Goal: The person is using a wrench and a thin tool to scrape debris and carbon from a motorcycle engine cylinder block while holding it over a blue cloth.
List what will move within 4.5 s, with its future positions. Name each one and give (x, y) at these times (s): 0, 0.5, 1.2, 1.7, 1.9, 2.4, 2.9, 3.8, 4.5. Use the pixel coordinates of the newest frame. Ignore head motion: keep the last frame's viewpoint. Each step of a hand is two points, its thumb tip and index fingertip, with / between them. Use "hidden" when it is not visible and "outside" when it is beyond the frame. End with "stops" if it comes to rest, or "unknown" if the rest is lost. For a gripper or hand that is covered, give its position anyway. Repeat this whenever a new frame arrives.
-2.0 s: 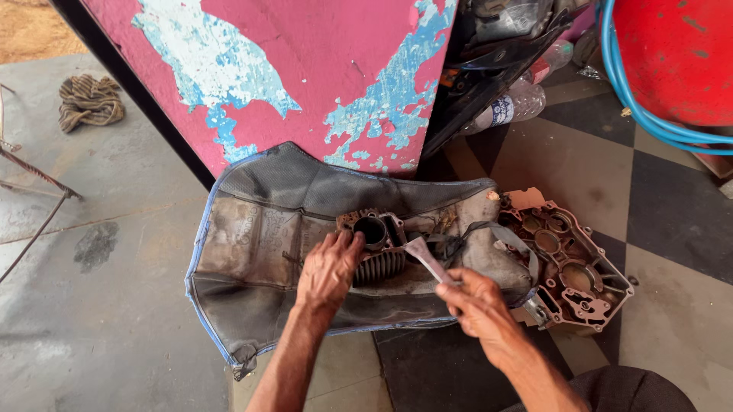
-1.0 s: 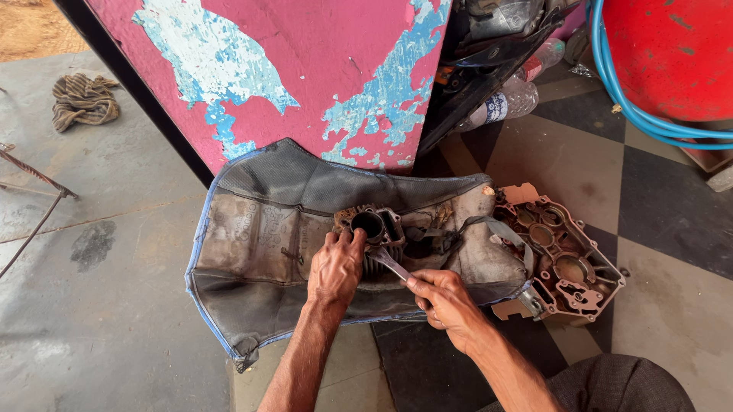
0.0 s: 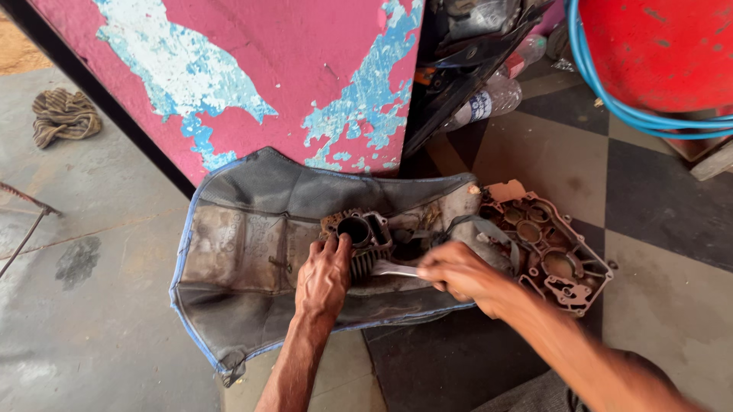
flat metal scraper: (409, 271) (410, 272) (402, 269) (394, 232) (416, 242) (424, 261) (406, 239) (391, 215) (391, 217)
left hand: (349, 251)/(343, 239) (366, 248)/(347, 238) (347, 253)/(348, 237) (357, 253)/(346, 239) (346, 258)/(346, 238) (348, 257)/(344, 238) (359, 253)/(346, 236) (340, 260)/(303, 245) (352, 265)/(327, 244)
right hand: (422, 270)/(426, 279) (422, 278)/(423, 286) (410, 279)/(408, 282) (404, 225)/(411, 225) (428, 242)/(434, 247) (438, 267)/(437, 273) (414, 247)/(412, 250) (405, 217)/(398, 218) (401, 220)/(414, 233)

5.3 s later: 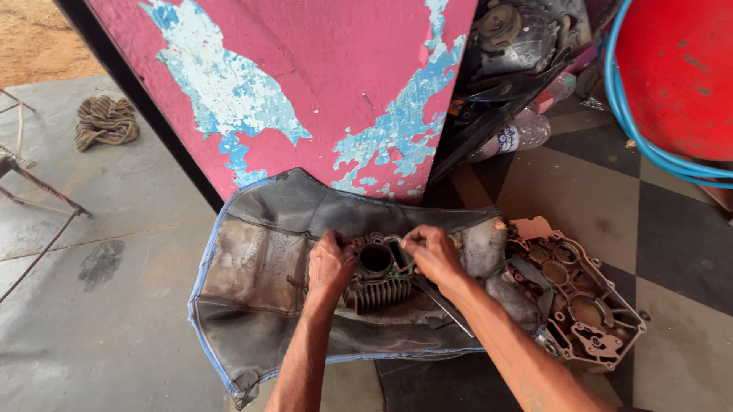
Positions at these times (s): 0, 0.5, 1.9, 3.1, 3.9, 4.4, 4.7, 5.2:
flat metal scraper: (444, 307) (444, 307) (444, 307) (429, 289) (432, 294) (417, 248) (408, 258) (414, 268)
thin metal cylinder gasket: (380, 256) (382, 254) (375, 257) (286, 250) (295, 288) stops
left hand: (349, 245)/(345, 243) (358, 242)/(349, 240) (353, 255)/(353, 252) (268, 253)/(269, 254) (265, 279)/(256, 267) (397, 290)/(356, 253) (380, 264)/(354, 251) (371, 277)/(357, 254)
right hand: (402, 241)/(405, 244) (405, 252)/(410, 244) (402, 242)/(397, 245) (424, 289)/(430, 278) (434, 304)/(438, 287) (400, 253)/(417, 254) (389, 256)/(409, 261) (393, 272)/(413, 285)

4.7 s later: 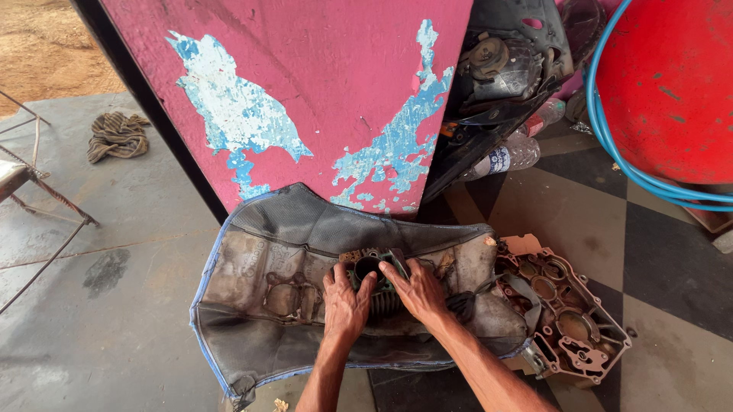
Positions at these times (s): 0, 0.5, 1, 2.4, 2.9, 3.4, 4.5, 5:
flat metal scraper: (402, 269) (407, 279) (451, 311) (434, 304) (433, 307) (432, 302) (447, 313) (438, 321)
left hand: (374, 274)/(349, 261) (364, 287)/(352, 264) (401, 313)/(339, 269) (324, 292)/(323, 283) (295, 302)/(275, 275) (374, 310)/(335, 286) (382, 318)/(335, 291) (381, 318)/(334, 290)
right hand: (383, 267)/(402, 273) (387, 282)/(407, 296) (444, 308)/(446, 292) (429, 312)/(432, 303) (429, 313)/(431, 304) (427, 315)/(432, 299) (455, 330)/(452, 312) (442, 332)/(443, 314)

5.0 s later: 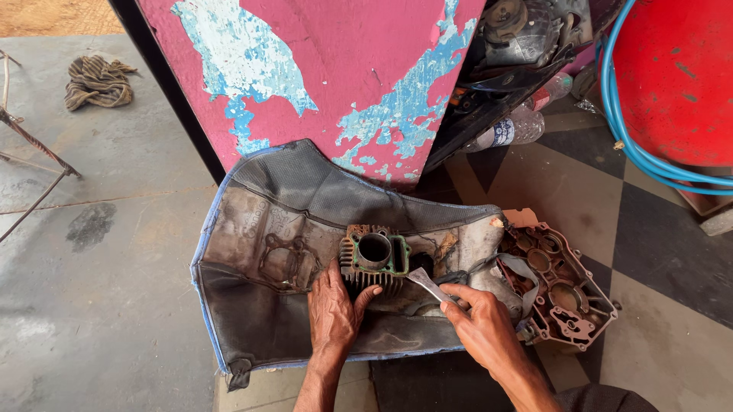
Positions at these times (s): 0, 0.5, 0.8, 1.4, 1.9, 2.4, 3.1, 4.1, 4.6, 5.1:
flat metal scraper: (439, 294) (440, 295) (439, 294) (445, 288) (438, 298) (425, 286) (425, 276) stops
left hand: (380, 289)/(332, 259) (381, 289)/(332, 259) (381, 289)/(333, 259) (378, 291)/(334, 262) (383, 290)/(331, 245) (396, 291)/(349, 237) stops
right hand: (443, 305)/(444, 288) (444, 307)/(444, 288) (443, 305)/(445, 286) (449, 302)/(448, 287) (441, 313)/(438, 294) (432, 297)/(431, 286) (432, 285)/(432, 291) (437, 288)/(435, 286) (433, 277)/(431, 273) (436, 282)/(431, 277)

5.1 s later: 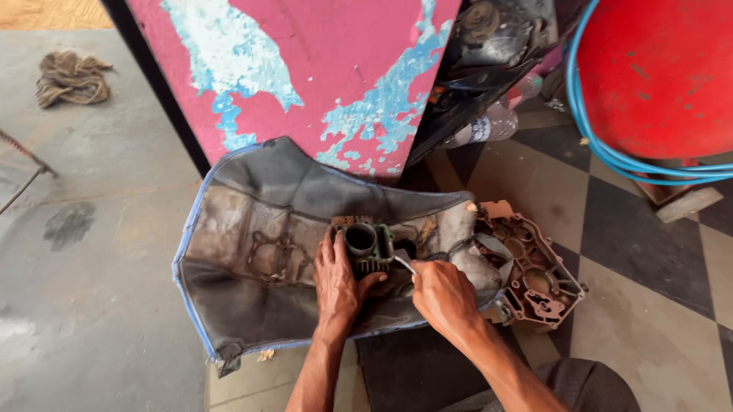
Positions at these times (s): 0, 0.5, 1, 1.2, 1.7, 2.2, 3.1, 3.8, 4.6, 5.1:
flat metal scraper: (412, 270) (420, 271) (412, 272) (408, 265) (406, 265) (400, 253) (406, 263) stops
left hand: (383, 279)/(336, 230) (384, 277)/(336, 229) (394, 268)/(335, 235) (389, 268)/(335, 235) stops
right hand: (420, 273)/(415, 269) (423, 278)/(422, 267) (417, 281)/(414, 273) (414, 273)/(410, 265) (414, 272)/(408, 264) (407, 268)/(406, 268) (412, 268)/(408, 257) (414, 267)/(410, 258) (406, 265)/(404, 257) (408, 264)/(406, 255)

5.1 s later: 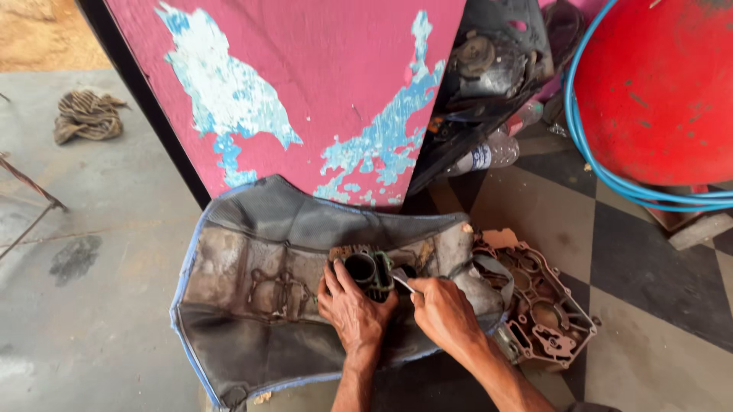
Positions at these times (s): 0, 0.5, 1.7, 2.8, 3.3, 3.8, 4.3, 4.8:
flat metal scraper: (411, 288) (409, 283) (407, 288) (408, 278) (403, 280) (397, 264) (409, 277) (418, 276)
right hand: (412, 291)/(410, 281) (413, 287)/(409, 278) (415, 298)/(411, 290) (412, 282)/(409, 276) (409, 288)/(405, 278) (399, 274)/(398, 275) (416, 279)/(413, 272) (425, 284)/(424, 274)

